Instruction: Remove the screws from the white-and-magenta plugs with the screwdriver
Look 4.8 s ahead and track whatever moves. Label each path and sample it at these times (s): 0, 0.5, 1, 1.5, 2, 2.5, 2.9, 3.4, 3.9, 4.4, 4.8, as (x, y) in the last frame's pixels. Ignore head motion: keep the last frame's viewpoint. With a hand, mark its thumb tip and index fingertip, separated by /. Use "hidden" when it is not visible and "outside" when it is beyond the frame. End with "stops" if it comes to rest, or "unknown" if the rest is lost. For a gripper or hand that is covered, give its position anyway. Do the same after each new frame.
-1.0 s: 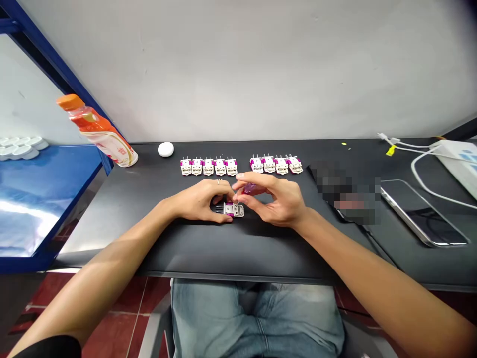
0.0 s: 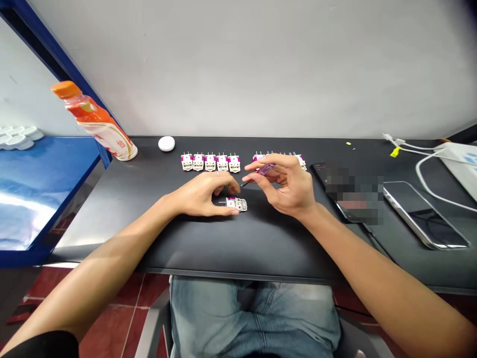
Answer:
purple-handled screwdriver: (259, 173) (259, 171) (267, 176) (266, 177) (258, 184) (253, 188) (252, 189) (252, 189) stops
left hand: (240, 214)/(237, 197) (227, 184)/(231, 184) (237, 196)/(239, 191) (239, 196)/(237, 199) (244, 206)/(237, 208) (244, 207)/(235, 210) (245, 208)/(235, 209) (237, 214)/(239, 205) stops
right hand: (252, 178)/(255, 161) (252, 176)/(256, 160) (257, 185)/(271, 165) (255, 186)/(264, 166) (248, 193)/(263, 165) (244, 195)/(248, 169) (243, 196)/(245, 175) (248, 194)/(239, 175) (244, 194)/(242, 178) (245, 194)/(242, 177) (242, 199)/(244, 172)

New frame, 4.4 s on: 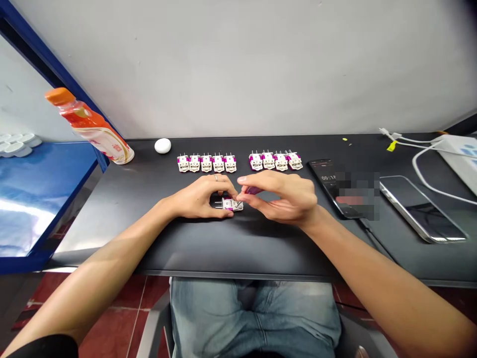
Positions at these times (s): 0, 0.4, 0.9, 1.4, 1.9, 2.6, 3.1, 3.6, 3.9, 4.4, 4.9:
right hand: (240, 194)/(234, 178) (237, 200)/(235, 173) (237, 196)/(235, 177) (240, 195)/(229, 181) (241, 195)/(226, 179) (238, 198)/(227, 186) (240, 196)/(225, 180) (241, 196)/(223, 180) (241, 194)/(226, 178) (235, 197)/(233, 188) (239, 198)/(224, 183)

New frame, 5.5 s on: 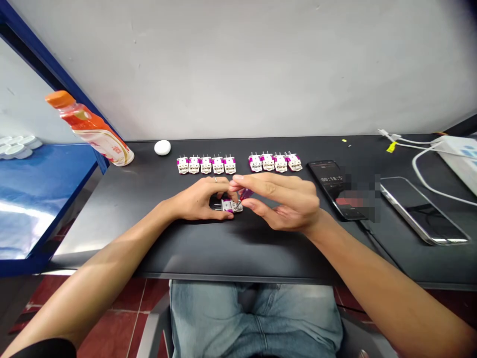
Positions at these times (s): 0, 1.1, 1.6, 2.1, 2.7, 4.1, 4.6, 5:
purple-handled screwdriver: (244, 194) (246, 198) (245, 195) (258, 186) (255, 177) (248, 183) (260, 159) (266, 164)
white-and-magenta plug: (232, 206) (233, 206) (233, 206) (248, 196) (244, 168) (244, 162) stops
left hand: (235, 217)/(235, 205) (234, 214)/(231, 205) (223, 200)/(227, 184) (214, 180)/(217, 176) (215, 180)/(216, 179) (215, 180)/(217, 178) (219, 177)/(219, 180) (234, 183)/(232, 187)
right hand: (241, 198)/(231, 179) (235, 198)/(230, 195) (240, 210)/(227, 195) (251, 206)/(245, 190) (247, 177)/(240, 167) (256, 182)/(238, 185) (260, 164)/(262, 154) (270, 164)/(278, 150)

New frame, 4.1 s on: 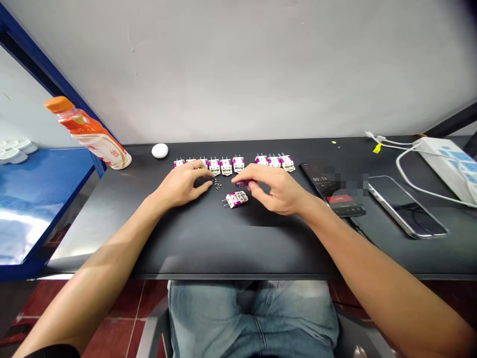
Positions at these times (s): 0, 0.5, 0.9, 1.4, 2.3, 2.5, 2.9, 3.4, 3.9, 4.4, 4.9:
purple-handled screwdriver: (243, 184) (253, 161) (258, 165) (260, 166) (253, 173) (253, 173) (256, 171) (247, 186) (255, 184) (259, 177) (263, 174)
white-and-magenta plug: (237, 200) (237, 200) (237, 200) (237, 200) (239, 199) (239, 199) (238, 198) (232, 210) stops
left hand: (211, 182)/(214, 180) (215, 179)/(215, 182) (230, 184)/(228, 189) (235, 188)/(229, 193) (241, 196)/(242, 200) (240, 196)/(242, 202) (240, 206)/(239, 194) (229, 217)/(230, 206) (237, 218)/(235, 206) (238, 205)/(238, 205) (237, 198)/(236, 198)
right hand: (251, 183)/(233, 186) (253, 166)/(255, 156) (262, 165)/(270, 152) (261, 168)/(268, 154) (244, 183)/(250, 163) (243, 185)/(247, 164) (247, 181)/(251, 164) (240, 195)/(242, 183) (249, 190)/(255, 175) (256, 182)/(262, 166) (259, 181)/(271, 159)

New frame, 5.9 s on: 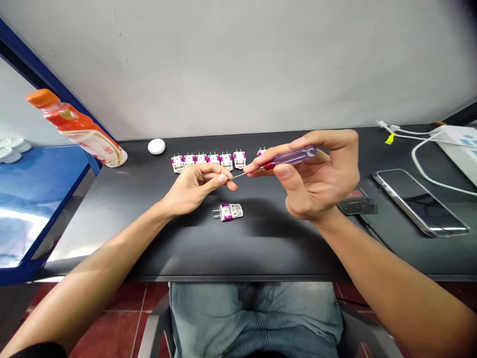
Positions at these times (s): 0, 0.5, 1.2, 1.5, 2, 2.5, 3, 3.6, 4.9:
purple-handled screwdriver: (277, 161) (278, 161) (250, 177) (243, 184) stops
left hand: (235, 177)/(230, 181) (235, 180)/(230, 180) (241, 201)/(239, 200) (239, 208)/(236, 210) (238, 208)/(231, 213) (237, 207)/(231, 213) (231, 222)/(229, 207) stops
right hand: (270, 168)/(291, 151) (270, 169)/(296, 148) (246, 189)/(251, 156) (240, 194)/(236, 167) (238, 195)/(231, 174) (236, 198)/(232, 177) (236, 194)/(226, 177) (235, 190)/(228, 176) (238, 191)/(227, 168)

